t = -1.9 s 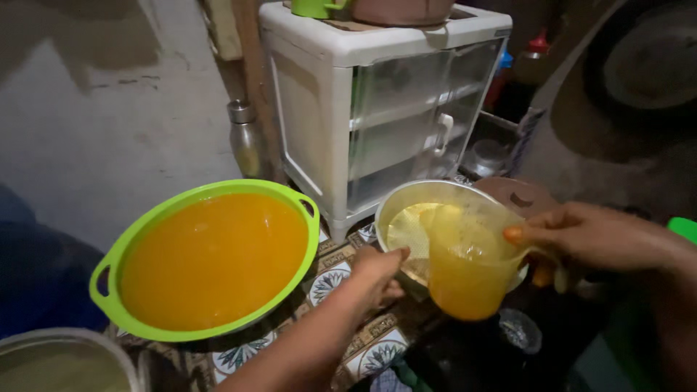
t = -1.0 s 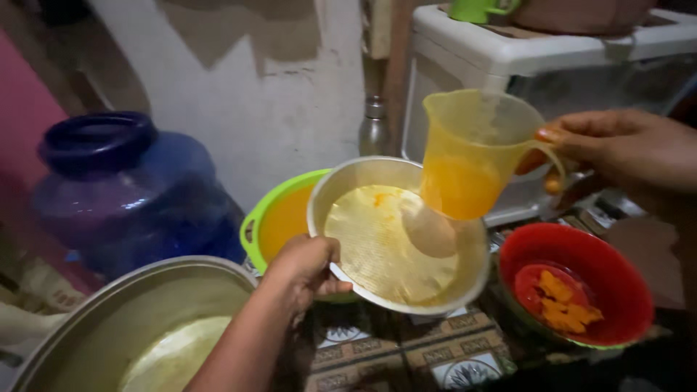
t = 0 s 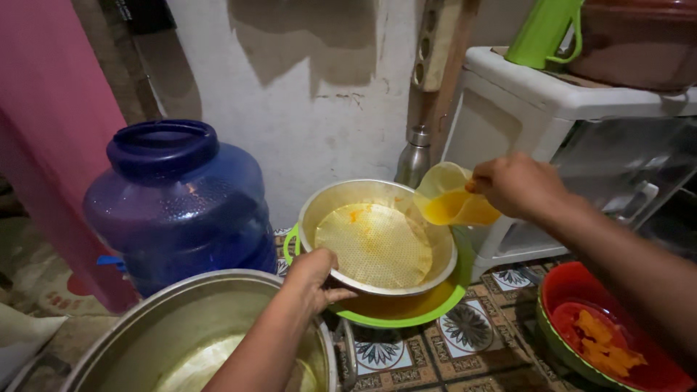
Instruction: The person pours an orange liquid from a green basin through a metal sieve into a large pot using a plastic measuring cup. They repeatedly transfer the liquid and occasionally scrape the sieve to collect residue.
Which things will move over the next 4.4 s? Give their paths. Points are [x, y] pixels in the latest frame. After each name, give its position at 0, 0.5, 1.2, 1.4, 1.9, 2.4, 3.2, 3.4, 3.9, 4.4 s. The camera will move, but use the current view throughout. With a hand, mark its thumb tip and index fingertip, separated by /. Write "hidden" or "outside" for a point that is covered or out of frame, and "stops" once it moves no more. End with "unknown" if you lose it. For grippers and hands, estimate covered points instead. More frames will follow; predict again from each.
round metal sieve: [377, 238] [372, 241] [370, 242] [368, 241] [368, 239] [374, 233] [370, 232] [367, 226] [357, 230] [363, 223]
translucent plastic measuring cup: [455, 197] [439, 207] [433, 208] [432, 204] [423, 195] [462, 179] [464, 187] [485, 193] [380, 336] [398, 321]
left hand: [337, 262]/[341, 256] [333, 266]/[339, 260] [332, 266]/[335, 262] [331, 265]/[336, 263] [330, 265]/[333, 261] [331, 258]/[334, 254] [330, 260]/[333, 253] [327, 250]/[331, 243] [320, 253]/[324, 245] [322, 252]/[329, 249]
right hand: [470, 188]/[475, 185] [458, 197]/[460, 194] [447, 204]/[451, 200] [444, 208]/[447, 204] [436, 219]/[438, 218] [500, 172]/[497, 183] [523, 192]/[509, 197] [501, 199]/[474, 207] [389, 299]/[364, 320] [401, 298]/[377, 313]

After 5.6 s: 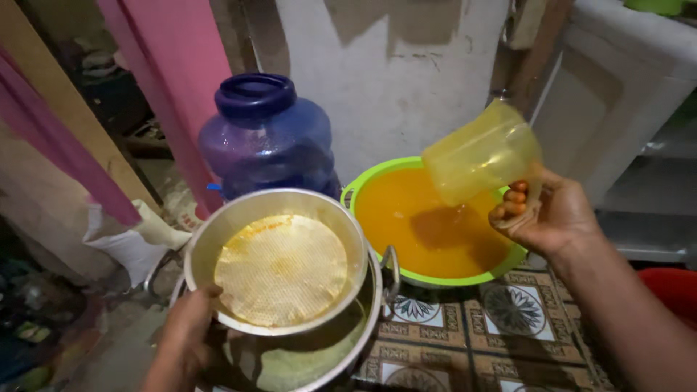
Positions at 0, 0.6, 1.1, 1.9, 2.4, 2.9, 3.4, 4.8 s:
round metal sieve: [277, 262] [302, 271] stops
translucent plastic measuring cup: [481, 155] [448, 191] [442, 203] [417, 209] [391, 201] [386, 200] [384, 204] [374, 208]
left hand: [218, 288]/[230, 293] [239, 276]/[253, 280] [231, 266]/[245, 271] [206, 264]/[238, 272] stops
right hand: [530, 169]/[529, 182] [449, 209]/[460, 206] [442, 231]/[446, 228] [443, 193]/[448, 197] [410, 180]/[417, 186] [400, 180]/[411, 184] [396, 184]/[407, 182] [383, 191]/[395, 183]

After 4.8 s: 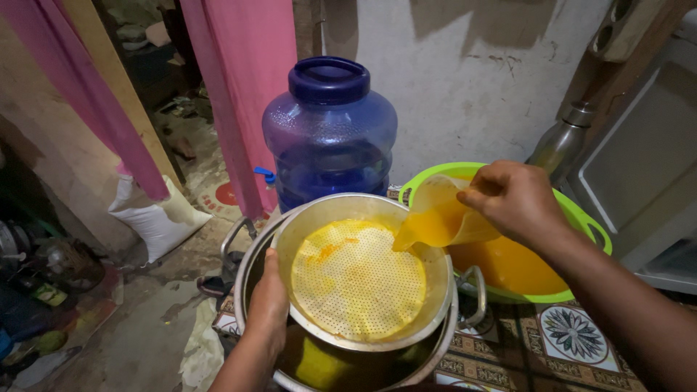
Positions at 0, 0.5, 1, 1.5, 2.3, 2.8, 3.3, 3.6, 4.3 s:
translucent plastic measuring cup: [449, 213] [442, 216] [437, 217] [436, 217] [434, 210] [502, 175] [507, 205] [491, 218] [483, 190]
left hand: [270, 251]/[290, 265] [270, 249]/[290, 265] [270, 249]/[292, 265] [269, 250]/[293, 264] [269, 251]/[293, 264] [269, 248]/[295, 261] [266, 252]/[293, 260] [267, 251]/[291, 263] [274, 244]/[303, 257]
right hand: [463, 197]/[475, 189] [458, 201]/[467, 192] [448, 211]/[462, 204] [444, 222]/[454, 208] [442, 235]/[442, 224] [514, 185]/[510, 183] [512, 230]/[507, 226] [498, 227]/[499, 221] [525, 181]/[526, 180]

